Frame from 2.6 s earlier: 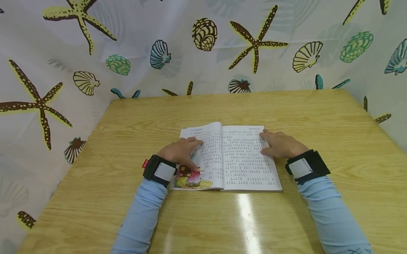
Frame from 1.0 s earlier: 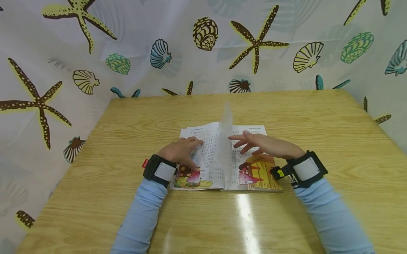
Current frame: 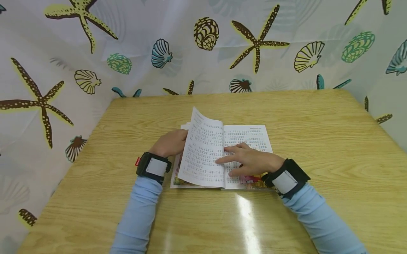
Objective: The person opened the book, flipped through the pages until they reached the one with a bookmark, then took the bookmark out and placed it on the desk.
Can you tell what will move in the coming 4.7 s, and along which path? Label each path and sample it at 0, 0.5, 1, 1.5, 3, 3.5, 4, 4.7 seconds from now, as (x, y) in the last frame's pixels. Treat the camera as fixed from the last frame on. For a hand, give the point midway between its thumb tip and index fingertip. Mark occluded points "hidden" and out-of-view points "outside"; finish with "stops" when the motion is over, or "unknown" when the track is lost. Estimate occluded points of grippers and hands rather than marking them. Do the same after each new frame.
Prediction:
right hand: (223, 167) (223, 165) (244, 152) (258, 145) (254, 138) (222, 154) (223, 163) (224, 160)

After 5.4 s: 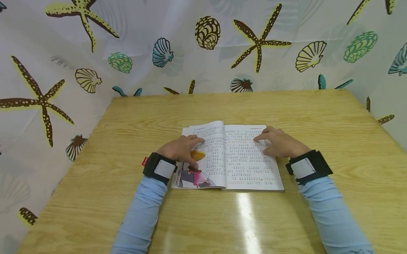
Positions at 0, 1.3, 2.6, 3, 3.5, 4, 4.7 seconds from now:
left hand: (203, 153) (203, 153) (197, 137) (202, 139) unknown
right hand: (257, 146) (262, 137) (223, 162) (227, 163) (239, 155) (259, 146) (264, 146)

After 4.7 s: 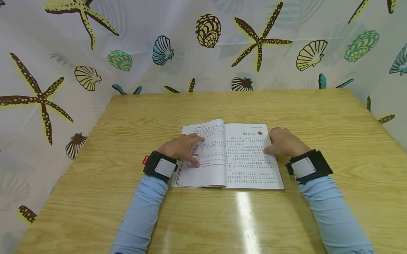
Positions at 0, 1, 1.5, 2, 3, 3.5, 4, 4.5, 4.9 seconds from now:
right hand: (264, 145) (252, 132) (222, 154) (222, 162) (244, 150) (260, 143) (266, 146) (265, 142) (258, 135)

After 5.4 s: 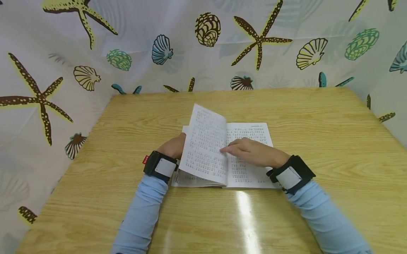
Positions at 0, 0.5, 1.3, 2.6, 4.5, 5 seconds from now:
left hand: (199, 147) (202, 130) (204, 150) (205, 151) unknown
right hand: (225, 149) (223, 158) (227, 154) unknown

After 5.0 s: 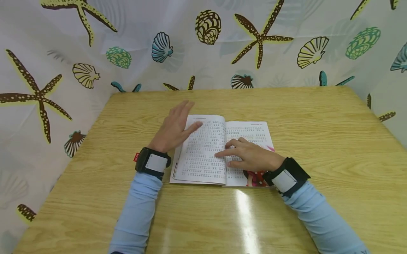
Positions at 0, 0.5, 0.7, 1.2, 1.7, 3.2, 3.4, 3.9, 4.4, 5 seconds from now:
left hand: (201, 119) (202, 148) (203, 148) (203, 149) (203, 149) (208, 147) (209, 147) (198, 129) (203, 146) (203, 147)

